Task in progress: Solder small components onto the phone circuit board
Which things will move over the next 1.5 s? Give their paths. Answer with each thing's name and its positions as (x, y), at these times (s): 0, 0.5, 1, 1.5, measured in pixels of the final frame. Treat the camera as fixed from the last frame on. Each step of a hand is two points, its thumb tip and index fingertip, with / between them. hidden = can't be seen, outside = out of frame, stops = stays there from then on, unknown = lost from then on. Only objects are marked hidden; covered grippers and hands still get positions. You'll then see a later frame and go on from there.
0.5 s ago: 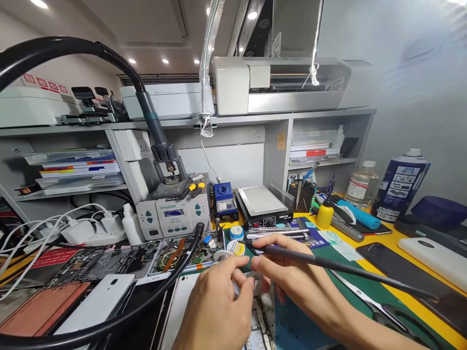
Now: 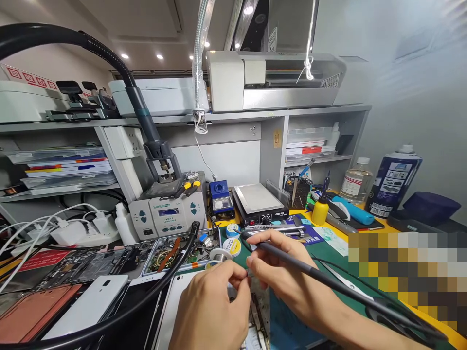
left hand: (240, 277)/(247, 289) (250, 274)/(249, 291) stops

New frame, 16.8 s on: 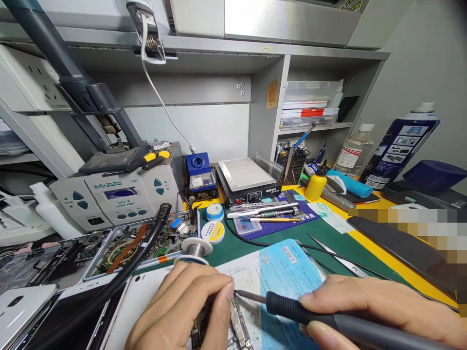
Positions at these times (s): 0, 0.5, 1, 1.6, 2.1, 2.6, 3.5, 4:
dark gray soldering iron: hidden hidden (340, 272) (274, 164) (235, 142) (229, 151) (216, 167) (199, 160)
black-handled scissors: (358, 270) (358, 270) (358, 270) (358, 270) (358, 270) (358, 270) (358, 270) (371, 273)

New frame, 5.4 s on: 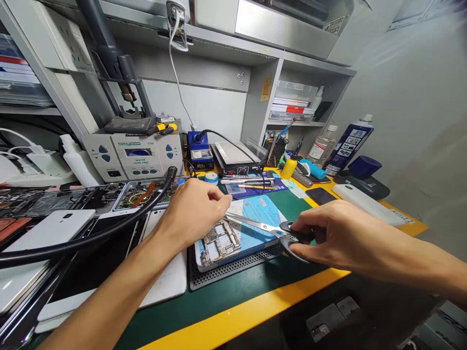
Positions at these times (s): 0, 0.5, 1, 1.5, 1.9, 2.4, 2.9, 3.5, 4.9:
black-handled scissors: (279, 231) (277, 230) (276, 231) (276, 231) (276, 233) (275, 233) (276, 234) (276, 234) (311, 223)
right hand: (290, 244)/(296, 241) (288, 242)/(297, 241) (288, 243)/(296, 245) (289, 242)/(297, 244) (288, 244)/(298, 246) (288, 243)/(295, 244) (287, 244)/(297, 246) (286, 245)/(299, 248) (319, 230)/(328, 237)

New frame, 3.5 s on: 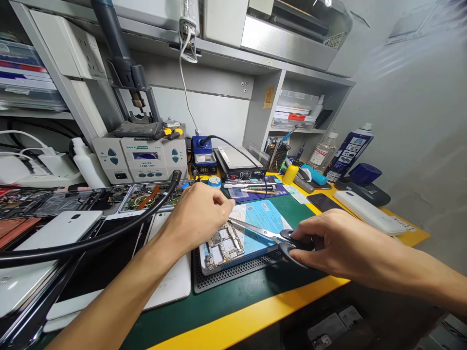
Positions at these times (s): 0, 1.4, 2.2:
black-handled scissors: (279, 239) (313, 228) (318, 211)
phone circuit board: (223, 247) (223, 247) (252, 224)
left hand: (234, 201)/(226, 219) (229, 195)/(223, 214) (239, 245)/(241, 196)
right hand: (289, 250)/(302, 254) (321, 236)/(330, 243) (323, 228)/(308, 226)

